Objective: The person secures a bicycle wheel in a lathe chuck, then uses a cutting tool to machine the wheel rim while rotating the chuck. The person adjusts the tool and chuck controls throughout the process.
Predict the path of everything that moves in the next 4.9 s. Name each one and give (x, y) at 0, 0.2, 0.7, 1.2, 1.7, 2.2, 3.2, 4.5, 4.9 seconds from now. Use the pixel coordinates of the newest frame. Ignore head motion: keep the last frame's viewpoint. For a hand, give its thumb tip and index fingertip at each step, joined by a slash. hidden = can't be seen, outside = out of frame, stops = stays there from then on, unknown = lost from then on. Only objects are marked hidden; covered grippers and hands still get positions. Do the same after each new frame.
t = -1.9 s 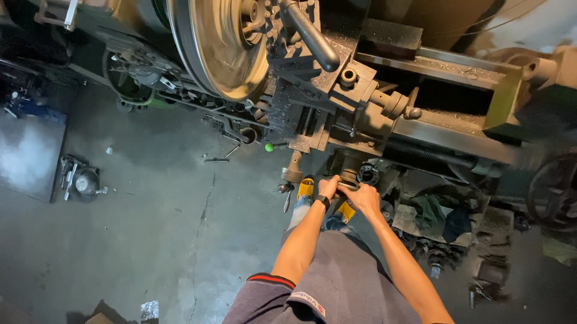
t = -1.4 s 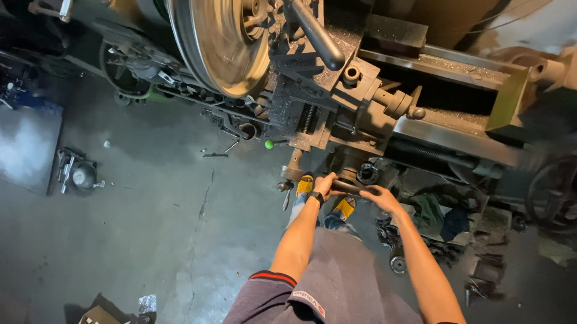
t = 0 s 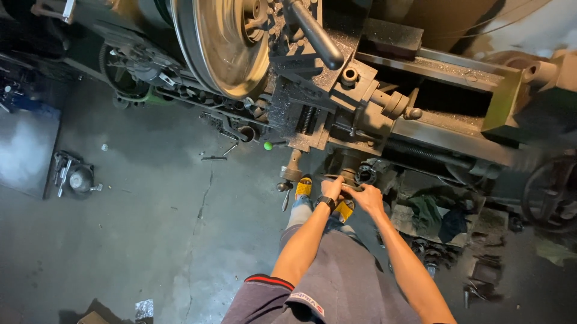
left hand: (343, 181)/(336, 185) (341, 180)/(336, 185) (338, 178)/(332, 182) (336, 176)/(328, 178) (333, 174)/(325, 177) (336, 173)/(327, 183) (339, 181)/(335, 187) (330, 173)/(321, 179) (341, 176)/(330, 185)
right hand: (342, 186)/(356, 193) (340, 187)/(355, 195) (334, 185)/(352, 191) (354, 192)/(360, 189) (353, 191)/(360, 192) (348, 189)/(358, 193) (336, 186)/(351, 193) (353, 190)/(360, 191) (350, 189)/(359, 192)

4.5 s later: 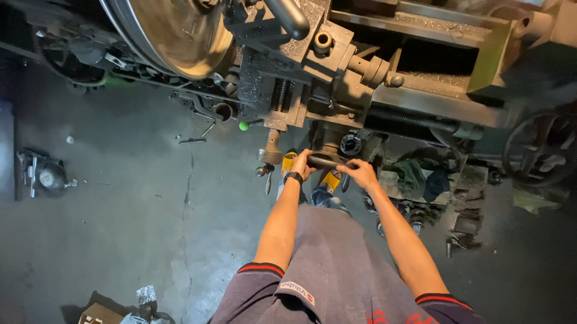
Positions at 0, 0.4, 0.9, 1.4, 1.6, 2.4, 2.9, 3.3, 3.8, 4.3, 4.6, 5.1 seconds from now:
left hand: (312, 150)/(304, 155) (324, 153)/(313, 162) (329, 158)/(317, 164) (324, 156)/(320, 163) (322, 156)/(317, 161) (319, 152)/(308, 156) (312, 149)/(301, 156) (322, 150)/(309, 161) (325, 157)/(320, 163) (321, 156)/(318, 162) (320, 155)/(313, 159) (318, 153)/(308, 156)
right hand: (337, 167)/(345, 166) (334, 166)/(343, 167) (332, 164)/(343, 169) (322, 164)/(337, 173) (317, 166)/(335, 169) (338, 167)/(343, 164) (333, 167)/(341, 167) (330, 166)/(338, 169) (326, 163)/(336, 168) (318, 165)/(332, 168) (323, 167)/(336, 159) (334, 166)/(342, 167)

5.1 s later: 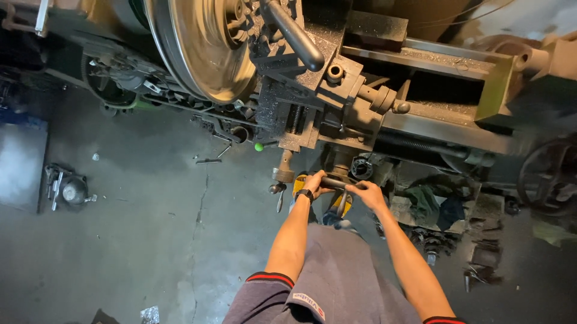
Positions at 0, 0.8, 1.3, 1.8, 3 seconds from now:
left hand: (329, 173)/(320, 176) (297, 193)/(278, 178) (280, 187)/(268, 178) (275, 190)/(284, 193) (295, 189)/(282, 191)
right hand: (344, 186)/(353, 187) (341, 185)/(352, 189) (339, 185)/(350, 189) (342, 185)/(352, 190) (360, 203)/(359, 205)

